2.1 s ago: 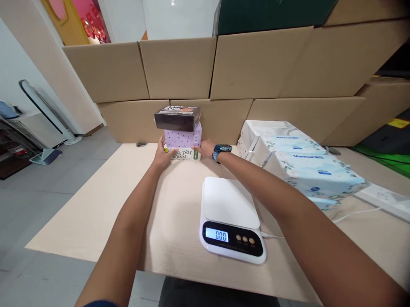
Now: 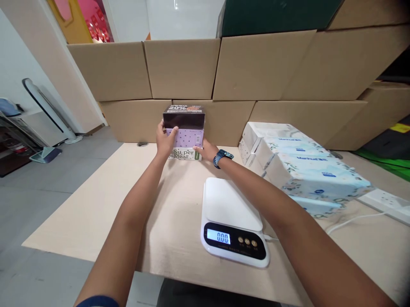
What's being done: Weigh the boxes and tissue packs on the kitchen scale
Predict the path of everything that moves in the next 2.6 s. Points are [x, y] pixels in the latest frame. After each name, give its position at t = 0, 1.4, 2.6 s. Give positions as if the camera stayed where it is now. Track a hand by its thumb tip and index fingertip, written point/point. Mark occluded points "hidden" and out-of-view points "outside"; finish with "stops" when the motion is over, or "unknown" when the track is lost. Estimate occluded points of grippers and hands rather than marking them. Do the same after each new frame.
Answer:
stack of black, purple and white boxes: [186, 134] [234, 134] [234, 134]
blue and white Manhua tissue pack: [324, 177] [327, 170] [245, 194]
left hand: [175, 127]/[167, 118] [342, 152]/[332, 146] [197, 183]/[205, 173]
right hand: [192, 149]/[196, 144] outside/[362, 158] [305, 227]/[293, 192]

